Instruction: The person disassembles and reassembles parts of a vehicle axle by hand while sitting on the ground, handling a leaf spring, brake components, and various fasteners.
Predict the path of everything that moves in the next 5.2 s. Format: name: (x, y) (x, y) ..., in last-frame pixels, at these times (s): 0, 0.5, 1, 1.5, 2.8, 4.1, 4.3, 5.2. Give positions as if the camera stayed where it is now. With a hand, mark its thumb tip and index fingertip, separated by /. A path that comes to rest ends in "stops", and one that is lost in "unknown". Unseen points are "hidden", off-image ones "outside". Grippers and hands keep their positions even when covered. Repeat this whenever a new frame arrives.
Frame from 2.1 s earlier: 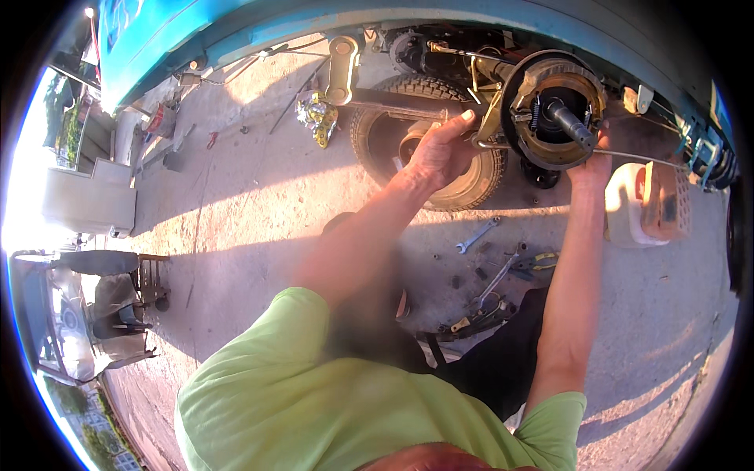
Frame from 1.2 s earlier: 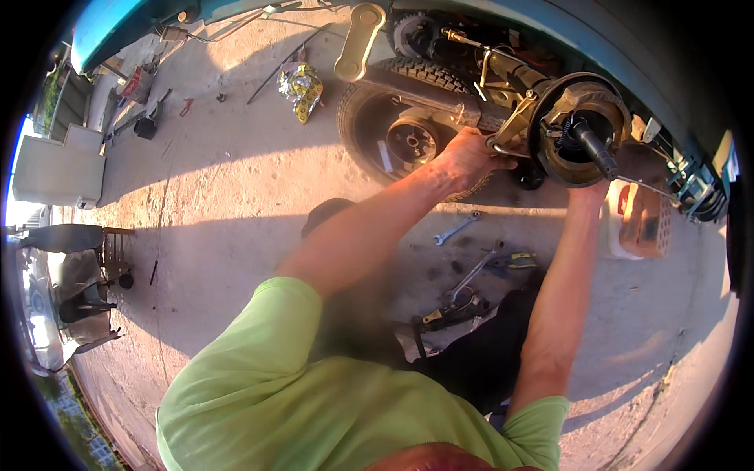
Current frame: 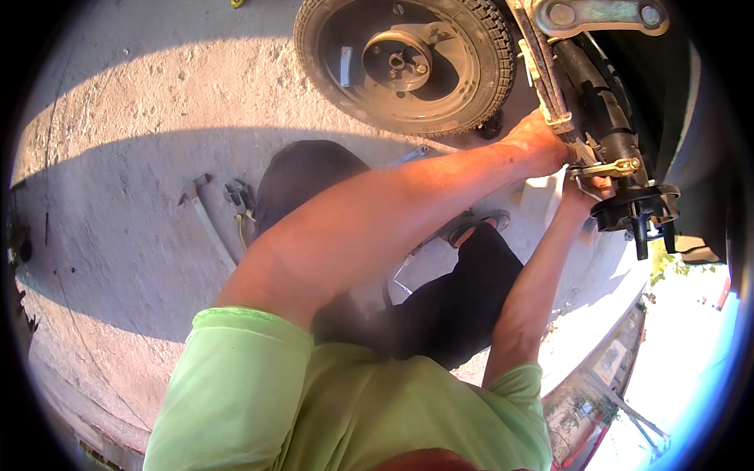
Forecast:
rusty leaf spring with shackle: (563, 130) (564, 136) (549, 143) (546, 141) (491, 68) (514, 73) (528, 89) (541, 99)
left hand: (582, 158)/(575, 128) (580, 153)/(572, 132) (581, 159)/(564, 155) (573, 163)/(567, 151) (524, 116)/(520, 102) (566, 150)/(565, 134) (590, 139)/(588, 139) (604, 150)/(606, 147)
right hand: (575, 155)/(600, 146) (612, 176)/(604, 153) (612, 183)/(603, 160) (611, 178)/(604, 156) (596, 155)/(592, 146) stops

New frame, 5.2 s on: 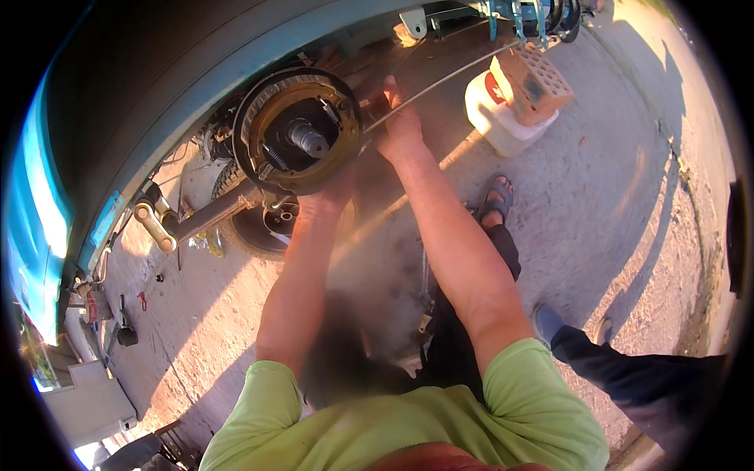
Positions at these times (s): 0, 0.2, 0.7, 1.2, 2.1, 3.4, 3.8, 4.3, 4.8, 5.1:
rusty leaf spring with shackle: (259, 191) (255, 199) (256, 200) (260, 191) (247, 195) (212, 209) (213, 207) (226, 202) (251, 194) (252, 193)
right hand: (387, 80)/(382, 85) (383, 79)/(375, 86) (391, 102)/(382, 99) (400, 100)/(391, 89) (403, 101)/(396, 87) (406, 166)/(410, 173) (394, 133)/(384, 138) (392, 112)/(374, 115) (390, 116)/(370, 122) (391, 117)/(369, 124)

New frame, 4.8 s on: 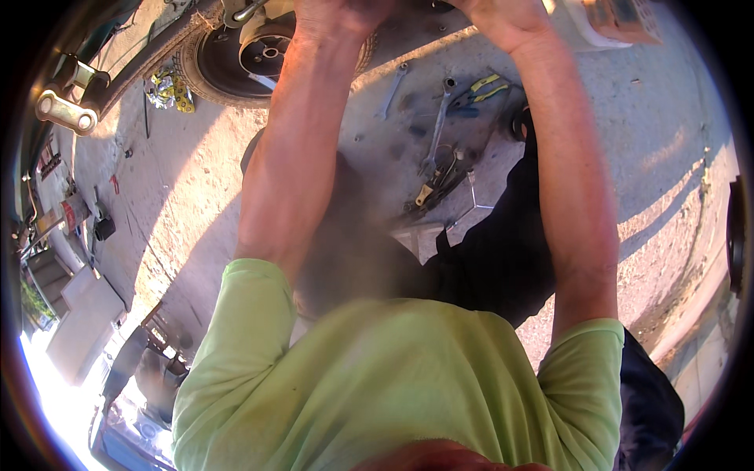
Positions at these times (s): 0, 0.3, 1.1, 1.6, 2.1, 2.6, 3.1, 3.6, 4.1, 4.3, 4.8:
rusty leaf spring with shackle: (212, 14) (213, 12) (225, 14) (270, 13) (290, 46) (257, 91) (244, 103) (246, 117) (231, 125) stops
left hand: outside outside outside outside (341, 35)/(356, 31) (311, 88)/(320, 82) (297, 110)/(304, 102) (284, 124)/(282, 114) (268, 203)/(262, 184) (282, 217)/(278, 185) (182, 266)/(172, 247)
right hand: outside outside outside outside (422, 122)/(422, 92) (428, 143)/(419, 111) (434, 136)/(427, 104) (437, 130)/(431, 99) (466, 165)/(454, 130) (463, 171)/(454, 134) (462, 167)/(457, 137)

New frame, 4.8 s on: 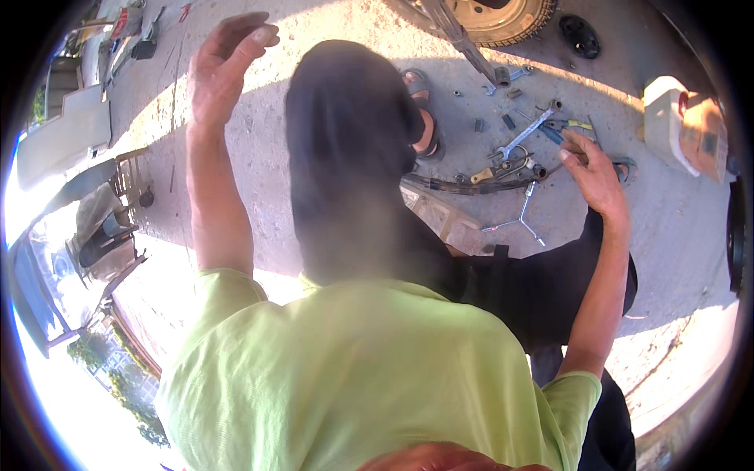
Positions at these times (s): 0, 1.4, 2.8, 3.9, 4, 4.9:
left hand: (272, 37)/(272, 21) (365, 125)/(358, 126) (397, 86)/(394, 81) (502, 87)/(513, 70) (500, 107)/(513, 90) (500, 97)/(518, 74)
right hand: (565, 157)/(568, 136) (520, 204)/(523, 204) (508, 213)/(508, 208) (495, 182)/(494, 190) (494, 181)/(494, 190) (496, 173)/(494, 185)

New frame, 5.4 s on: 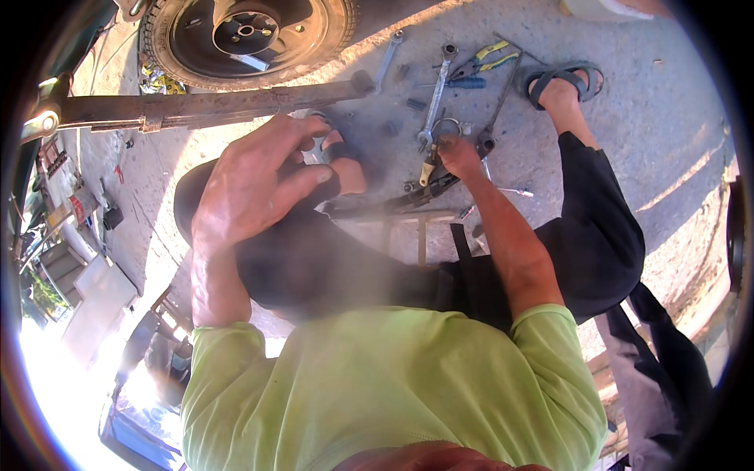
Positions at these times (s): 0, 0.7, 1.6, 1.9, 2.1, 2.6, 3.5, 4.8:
small white cylindrical bushing: hidden (459, 120) (426, 194) (407, 154) (413, 142) (437, 119) (287, 88) (389, 135)
left hand: (318, 176)/(322, 128) (322, 174)/(328, 126) (420, 217)/(418, 183) (397, 169)/(392, 146) (404, 162)/(402, 141) (98, 126)/(112, 93) unknown
right hand: (439, 148)/(443, 139) (459, 114)/(462, 114) (432, 170)/(430, 165) (424, 154)/(413, 142) (427, 146)/(421, 129) (452, 121)/(439, 115) (295, 87)/(289, 86) (412, 118)/(386, 119)

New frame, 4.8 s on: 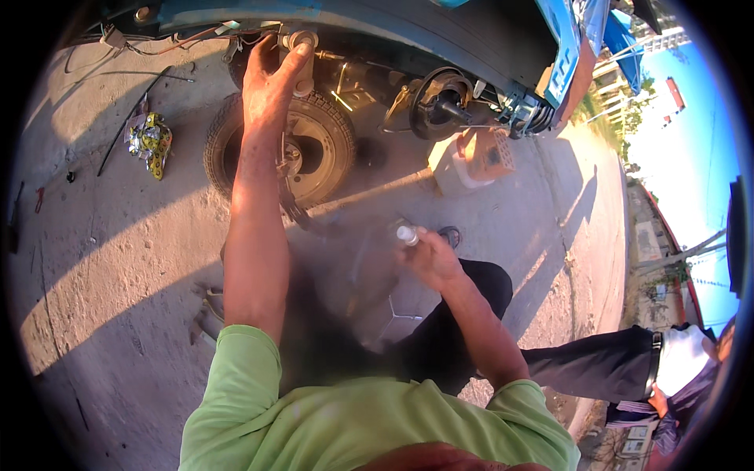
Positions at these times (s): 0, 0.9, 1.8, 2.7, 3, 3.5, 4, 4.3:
rusty leaf spring with shackle: (283, 183) (276, 173) (301, 171) (298, 175) (301, 178) (303, 173) (294, 178) (305, 170)
small white cylindrical bushing: (406, 235) (404, 226) (401, 247) (395, 255) (392, 262) (391, 267) stops
left hand: (304, 48)/(273, 36) (273, 130)/(264, 126) (289, 123)/(285, 125) (292, 127)/(289, 128) (289, 126)/(286, 127) (292, 125)/(291, 130) (287, 130)/(276, 124) (274, 91)/(264, 76)
right hand: (420, 227)/(405, 229) (411, 216)/(402, 222) (406, 237)/(400, 245) (402, 249)/(391, 250) (400, 257)/(389, 258) (397, 261)/(388, 262) stops

